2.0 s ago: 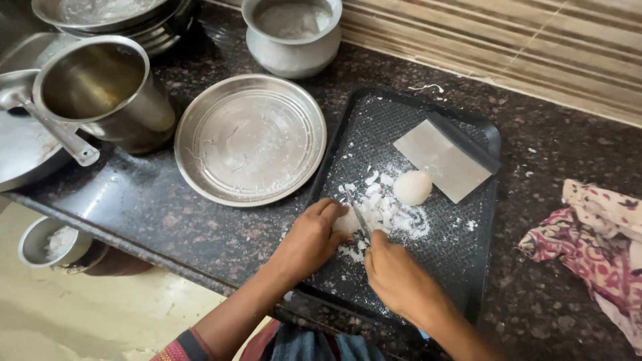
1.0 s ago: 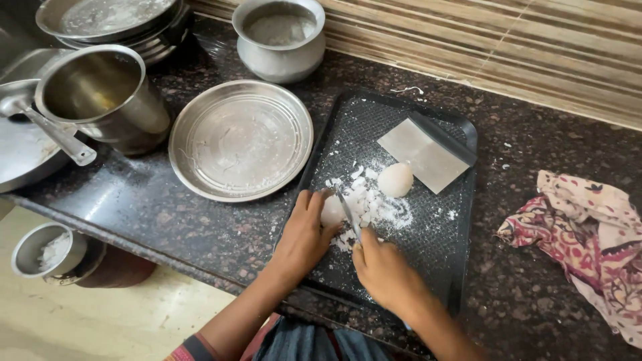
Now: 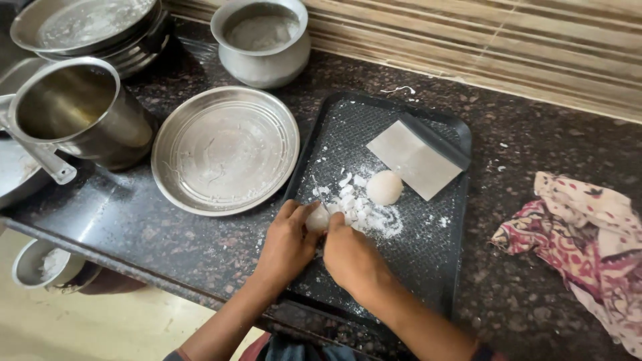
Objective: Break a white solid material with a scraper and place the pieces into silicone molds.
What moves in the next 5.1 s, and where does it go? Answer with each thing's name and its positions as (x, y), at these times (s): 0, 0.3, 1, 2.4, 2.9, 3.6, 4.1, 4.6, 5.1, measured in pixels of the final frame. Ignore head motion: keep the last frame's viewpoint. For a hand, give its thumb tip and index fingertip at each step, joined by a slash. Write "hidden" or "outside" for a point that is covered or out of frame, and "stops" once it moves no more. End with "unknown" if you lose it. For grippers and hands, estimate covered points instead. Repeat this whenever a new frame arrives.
knife with blue handle: (342, 228) (339, 224) (351, 258) (393, 273) (393, 273) hidden hidden hidden hidden
partly shaved white lump: (317, 219) (321, 218) (319, 223) (319, 232) (319, 232) hidden hidden hidden hidden
left hand: (317, 229)/(316, 202) (322, 229)/(316, 204) (324, 223)/(315, 215) (337, 228)/(375, 221) outside outside outside outside outside
right hand: (337, 236)/(340, 231) (334, 234)/(343, 238) (340, 255)/(348, 248) (342, 254)/(352, 214) outside/(563, 269) outside outside outside outside

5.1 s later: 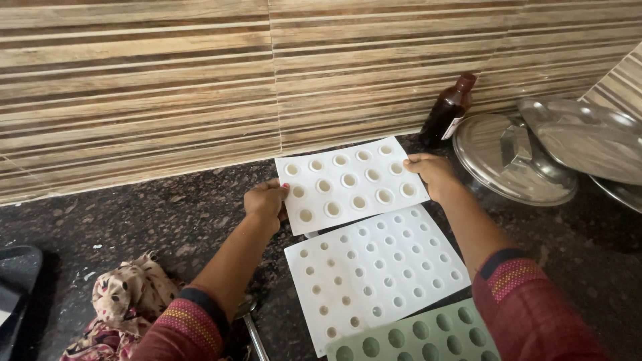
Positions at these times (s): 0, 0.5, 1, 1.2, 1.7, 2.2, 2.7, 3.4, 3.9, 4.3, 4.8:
white 15-cavity silicone mold: (349, 183) (349, 183) (348, 185) (349, 181) (359, 184) (484, 263) outside outside outside outside outside
left hand: (287, 185)/(284, 184) (286, 184)/(285, 182) (283, 182)/(282, 181) (283, 178)/(284, 177) (291, 174)/(287, 176) (404, 206)/(403, 205) (601, 315)/(599, 311) (593, 305)/(595, 307) (596, 312)/(593, 311) (631, 302)/(632, 297) outside
right hand: (404, 162)/(404, 159) (408, 158)/(407, 154) (409, 159)/(408, 155) (413, 153)/(410, 150) (430, 158)/(426, 155) (588, 274)/(586, 268) outside outside outside outside outside

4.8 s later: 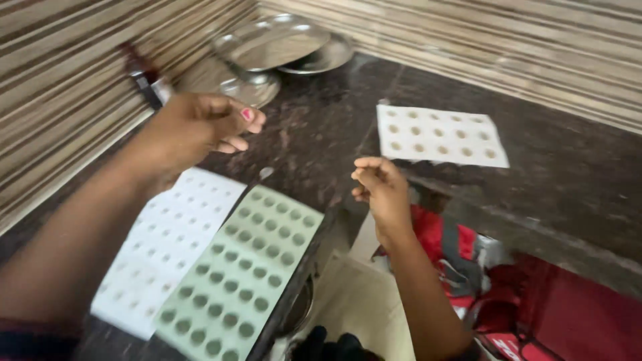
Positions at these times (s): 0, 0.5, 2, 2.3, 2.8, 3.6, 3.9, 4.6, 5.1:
left hand: (243, 120)/(255, 119) outside unknown
right hand: (361, 172)/(358, 165) (218, 320)/(212, 315) outside outside outside unknown

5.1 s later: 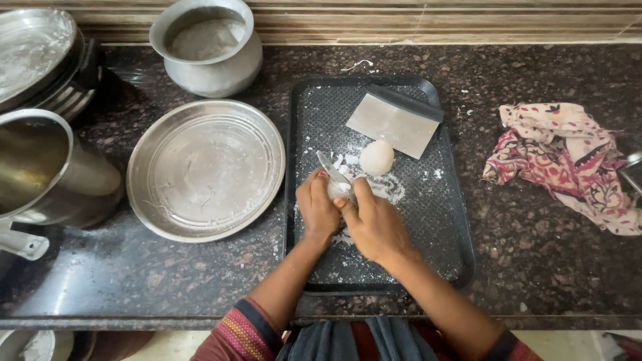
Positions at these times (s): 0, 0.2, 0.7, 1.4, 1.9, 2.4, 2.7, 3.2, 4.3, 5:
knife with blue handle: (351, 191) (357, 188) (355, 187) (345, 189) (356, 181) (368, 176) (353, 177) (357, 177) (346, 187) (349, 187)
left hand: (322, 176)/(335, 174) (321, 174)/(337, 170) (340, 183)/(341, 180) (317, 181)/(326, 185) (311, 167)/(329, 171) (314, 158)/(330, 168) (306, 158)/(337, 174) (302, 158)/(339, 172) (311, 174)/(328, 180) (326, 178)/(327, 172)
right hand: (338, 197)/(354, 196) (334, 206)/(365, 191) (326, 203)/(356, 188) (331, 197)/(350, 199) (349, 185)/(363, 180) (368, 179)/(375, 183) (360, 181)/(359, 182) (355, 182)/(363, 186) (333, 188)/(350, 196) (345, 186)/(351, 195)

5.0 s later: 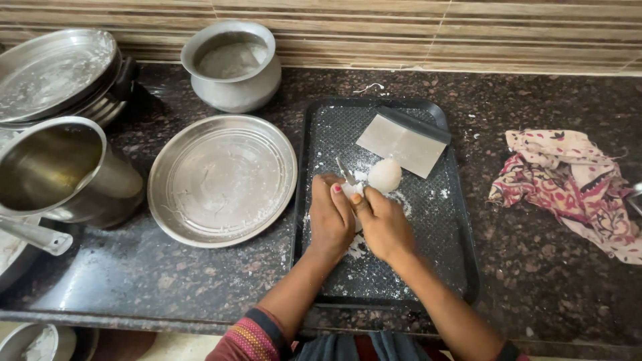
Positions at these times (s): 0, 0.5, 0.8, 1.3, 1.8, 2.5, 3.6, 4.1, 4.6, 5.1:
knife with blue handle: (358, 195) (394, 203) (383, 201) (369, 195) (387, 261) hidden hidden hidden hidden hidden
partly shaved white lump: (350, 195) (327, 194) (336, 226) (339, 231) hidden hidden hidden hidden hidden hidden
steel ladle with flat handle: (20, 230) (20, 230) (20, 230) (20, 230) (20, 230) outside outside outside outside outside
left hand: (336, 184)/(337, 179) (312, 184)/(315, 185) (350, 226)/(332, 211) (355, 233)/(333, 218) (268, 283)/(252, 273) outside outside outside unknown
right hand: (353, 193)/(360, 202) (372, 190)/(382, 195) (365, 205)/(381, 199) (366, 196)/(361, 185) (236, 262)/(224, 240) (47, 237)/(40, 214) outside outside outside outside

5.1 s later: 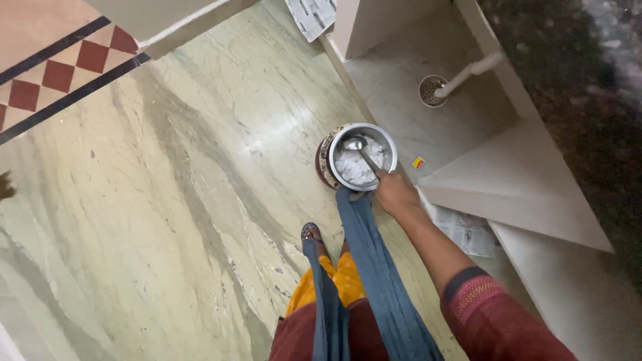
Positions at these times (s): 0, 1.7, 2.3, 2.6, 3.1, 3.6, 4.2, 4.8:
steel ladle with flat handle: (368, 160) (378, 167) (368, 177) (372, 182) (364, 178) (367, 189) (369, 174) (367, 178)
left hand: (327, 356)/(327, 349) outside/(472, 360) (373, 323)/(369, 333) (371, 322)/(367, 332) (371, 314)/(357, 332) (365, 308)/(357, 330) (362, 297)/(364, 314) (352, 303)/(346, 285)
right hand: (382, 184)/(379, 178) (386, 187)/(386, 192) (378, 195)/(376, 193) (378, 191)/(375, 193) (378, 200)/(373, 192) (370, 203)/(368, 201) (378, 196)/(378, 188) (373, 198)/(373, 192)

